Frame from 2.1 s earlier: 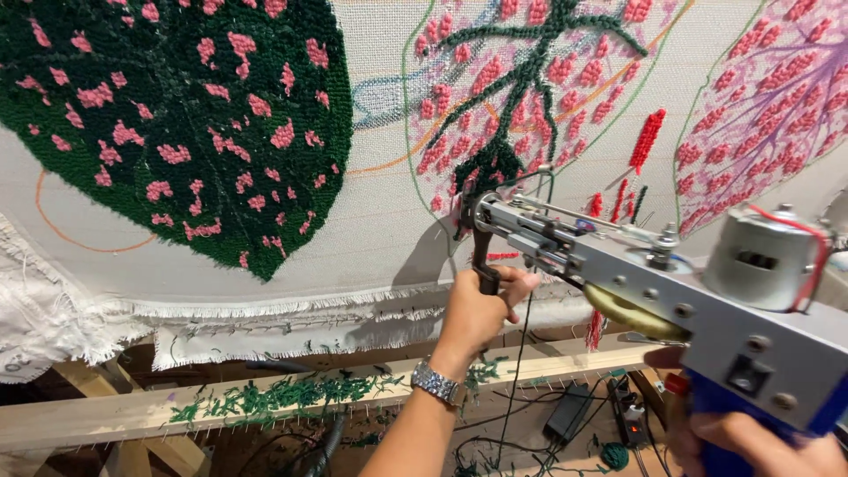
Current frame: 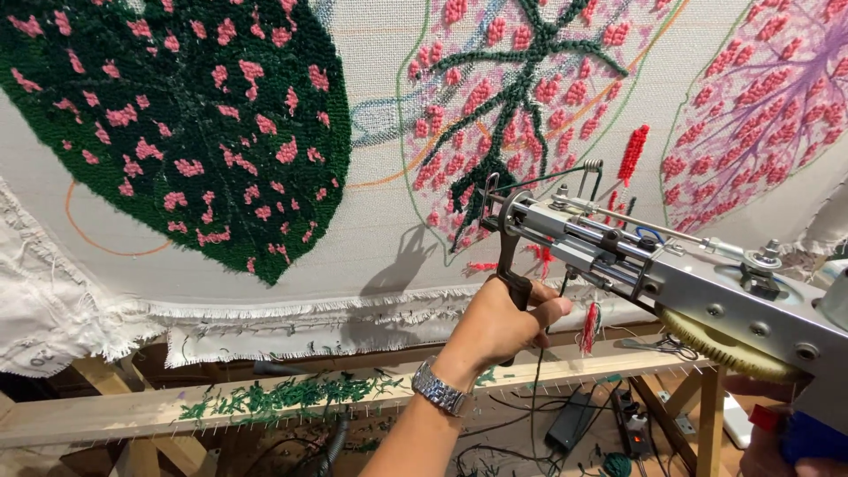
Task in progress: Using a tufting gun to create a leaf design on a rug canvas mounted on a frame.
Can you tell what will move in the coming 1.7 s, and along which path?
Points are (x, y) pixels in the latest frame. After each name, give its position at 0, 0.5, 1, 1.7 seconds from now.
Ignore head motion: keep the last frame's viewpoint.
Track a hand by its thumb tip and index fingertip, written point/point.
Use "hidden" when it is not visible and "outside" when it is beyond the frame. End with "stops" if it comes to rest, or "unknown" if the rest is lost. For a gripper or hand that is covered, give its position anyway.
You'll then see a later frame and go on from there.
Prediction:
silver and blue tufting gun: (749, 318) (713, 317) (685, 308) (620, 312)
left hand: (568, 305)/(561, 309) (544, 313)/(540, 323) (539, 309)/(536, 311) (480, 272)/(463, 268)

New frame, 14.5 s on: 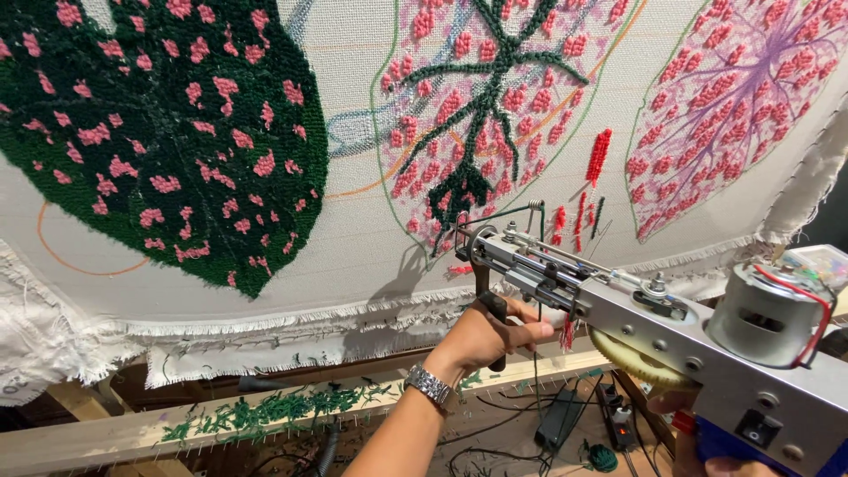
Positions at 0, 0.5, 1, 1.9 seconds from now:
silver and blue tufting gun: (692, 347) (668, 340) (654, 326) (567, 335)
left hand: (550, 330)/(545, 330) (540, 334)/(526, 335) (539, 320)/(525, 325) (432, 267)/(412, 270)

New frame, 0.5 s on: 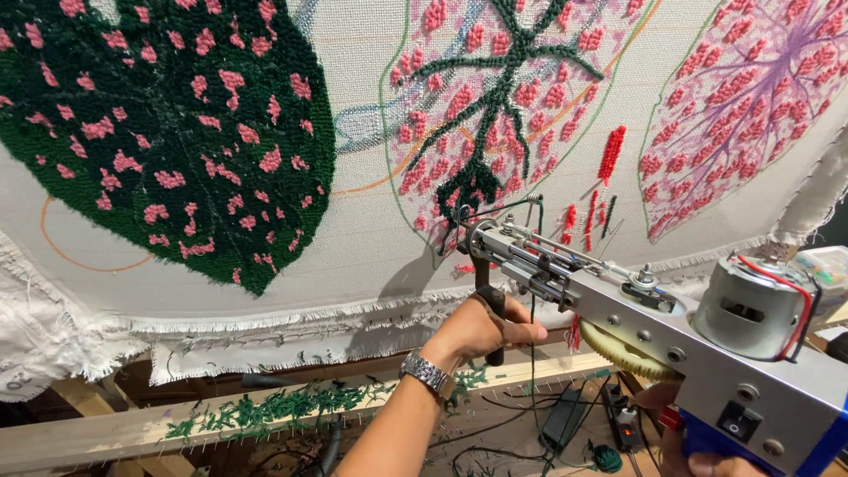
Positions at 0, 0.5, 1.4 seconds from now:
silver and blue tufting gun: (676, 342) (662, 328) (573, 336)
left hand: (546, 335)/(531, 335) (545, 321)/(530, 326) (437, 267)/(416, 269)

